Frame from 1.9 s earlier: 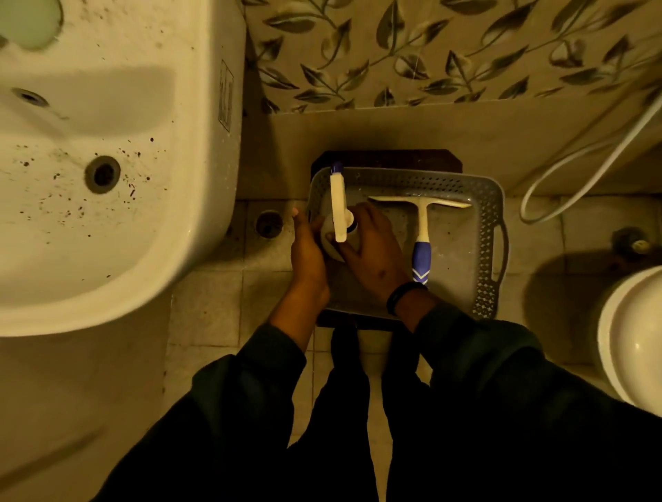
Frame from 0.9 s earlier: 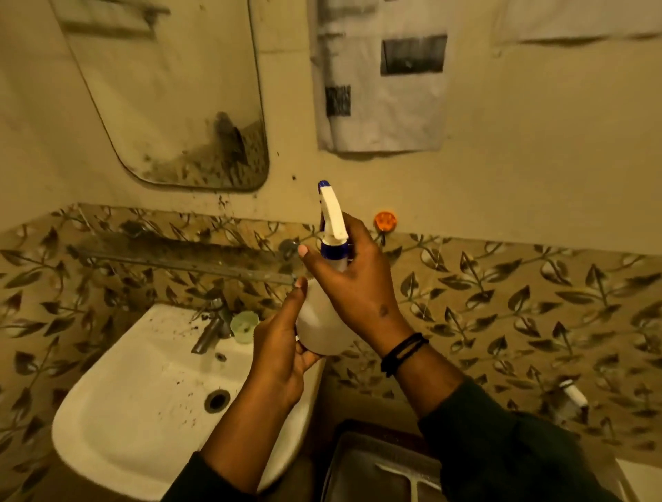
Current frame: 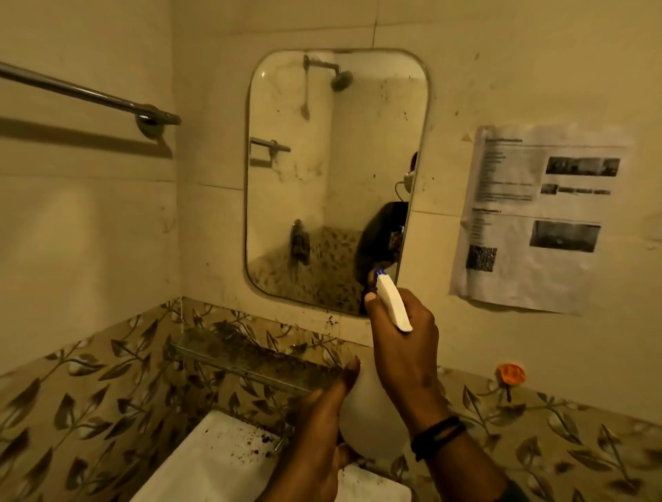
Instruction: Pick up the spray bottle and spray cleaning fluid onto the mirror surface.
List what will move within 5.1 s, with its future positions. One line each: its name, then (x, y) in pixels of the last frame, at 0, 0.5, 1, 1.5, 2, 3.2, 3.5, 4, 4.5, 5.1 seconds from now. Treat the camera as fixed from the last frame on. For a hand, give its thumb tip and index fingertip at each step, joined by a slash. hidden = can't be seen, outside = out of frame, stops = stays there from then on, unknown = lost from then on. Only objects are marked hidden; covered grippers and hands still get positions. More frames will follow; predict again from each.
white spray bottle with blue nozzle: (376, 388) (309, 331) (274, 200) (296, 159) (295, 158) (351, 171) (373, 181) (400, 186) (401, 205) (388, 223)
left hand: (361, 368)/(367, 382) (305, 320)/(312, 331) (243, 111)/(238, 87) (254, 127)/(254, 89) (259, 138)/(255, 95) (252, 126)/(254, 93) stops
right hand: (369, 292)/(368, 296) (306, 245)/(296, 245) (252, 100)/(261, 132) (277, 57)/(297, 82) (272, 57)/(290, 88) (321, 82)/(341, 99) (342, 94)/(363, 99) (365, 88)/(402, 106) (375, 111)/(393, 142) (366, 135)/(381, 159)

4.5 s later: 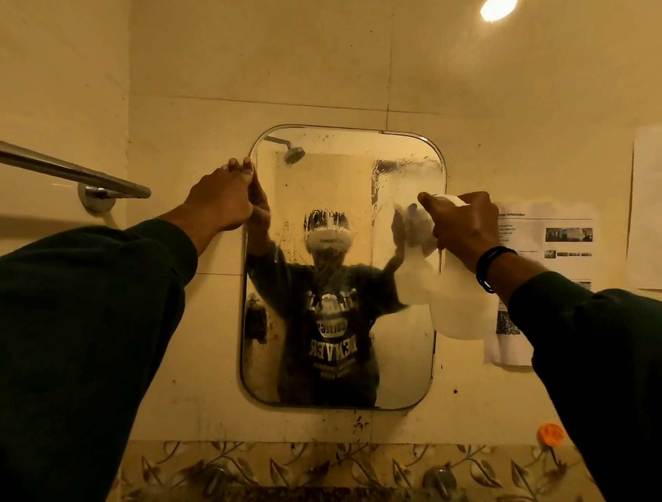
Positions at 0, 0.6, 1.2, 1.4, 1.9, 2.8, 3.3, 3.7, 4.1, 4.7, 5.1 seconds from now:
white spray bottle with blue nozzle: (459, 282) (445, 301) (405, 294) (394, 293) (353, 291) (333, 301) (352, 319) (370, 320) (399, 317) (440, 317) (454, 321)
right hand: (421, 189)/(433, 218) (410, 211)/(417, 234) (374, 199)/(378, 229) (351, 197)/(362, 230) (303, 192)/(325, 219) (277, 206)/(308, 230) (293, 227)/(313, 248) (323, 228)/(342, 248) (366, 222)/(371, 252) (408, 213)/(404, 258) (427, 218)/(424, 261)

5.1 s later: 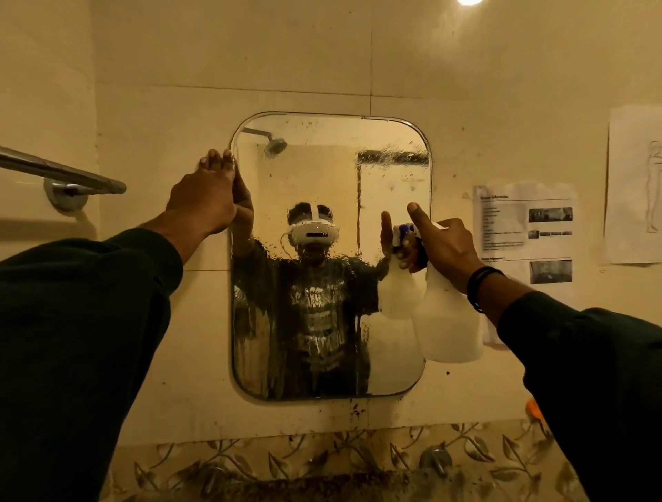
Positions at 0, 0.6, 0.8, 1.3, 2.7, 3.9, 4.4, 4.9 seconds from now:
white spray bottle with blue nozzle: (446, 303) (462, 305) (468, 321) (455, 329) (396, 328) (330, 362) (336, 378) (365, 362)
right hand: (415, 202)/(413, 246) (437, 202)/(435, 244) (425, 223)/(427, 263) (413, 230)/(413, 273) (385, 227)/(366, 251) (292, 261)/(297, 282) (307, 277)/(307, 289) (351, 258)/(348, 279)

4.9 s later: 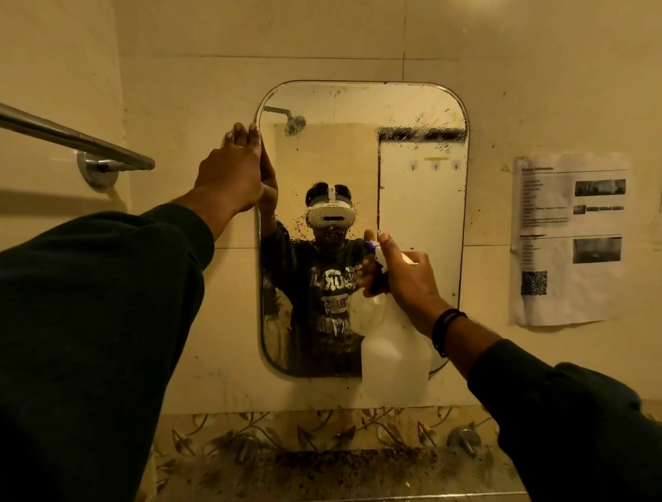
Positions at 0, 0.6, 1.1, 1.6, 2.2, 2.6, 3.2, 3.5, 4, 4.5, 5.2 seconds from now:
white spray bottle with blue nozzle: (396, 342) (443, 338) (458, 329) (474, 334) (483, 359) (463, 356) (418, 362) (402, 368) (376, 389) (361, 415) (388, 434)
right hand: (383, 235)/(378, 257) (419, 231)/(406, 268) (433, 220)/(422, 260) (447, 229)/(440, 263) (467, 251)/(455, 282) (443, 248)/(433, 279) (394, 254)/(384, 281) (378, 261)/(374, 282) (329, 289)/(334, 275) (296, 324)/(308, 333) (311, 364)/(331, 349)

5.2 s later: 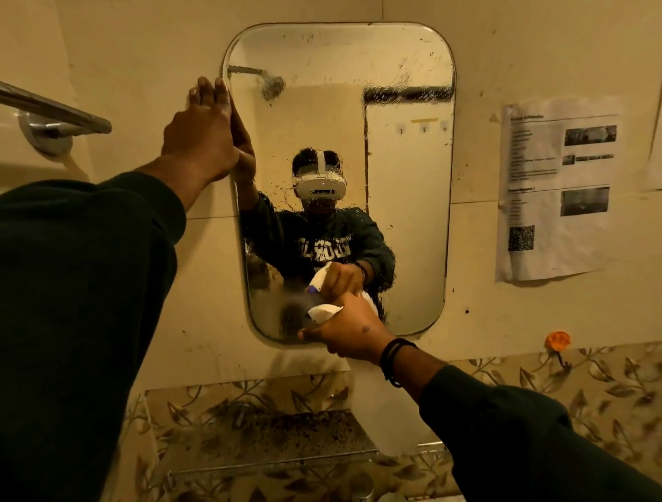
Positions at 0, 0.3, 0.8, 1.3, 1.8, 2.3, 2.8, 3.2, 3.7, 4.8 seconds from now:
white spray bottle with blue nozzle: (379, 391) (393, 385) (445, 386) (470, 387) (490, 385) (485, 382) (467, 329) (462, 280) (454, 229) (440, 159)
right hand: (299, 330)/(320, 315) (327, 321)/(344, 310) (366, 323)/(383, 307) (385, 314)/(410, 308) (411, 298)/(430, 317) (421, 290)/(440, 309) (443, 235)/(436, 262) (449, 176)/(434, 214) (468, 109)/(444, 161) (472, 33)/(439, 74)

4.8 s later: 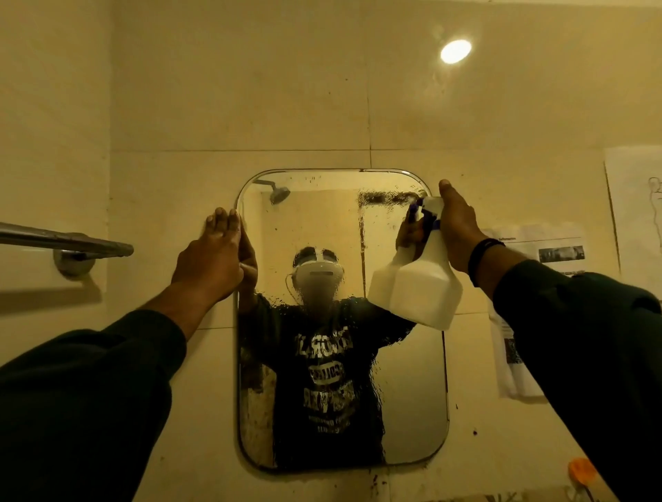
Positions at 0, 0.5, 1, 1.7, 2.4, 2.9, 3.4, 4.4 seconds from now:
white spray bottle with blue nozzle: (428, 275) (420, 270) (380, 266) (345, 255) (335, 257) (342, 258) (334, 261) (333, 278)
right hand: (444, 181)/(420, 207) (425, 172)/(409, 202) (386, 166)/(366, 196) (352, 160)/(335, 188) (338, 168)/(336, 188) (333, 170)/(328, 190) (337, 171)/(329, 193) (324, 188)/(317, 206)

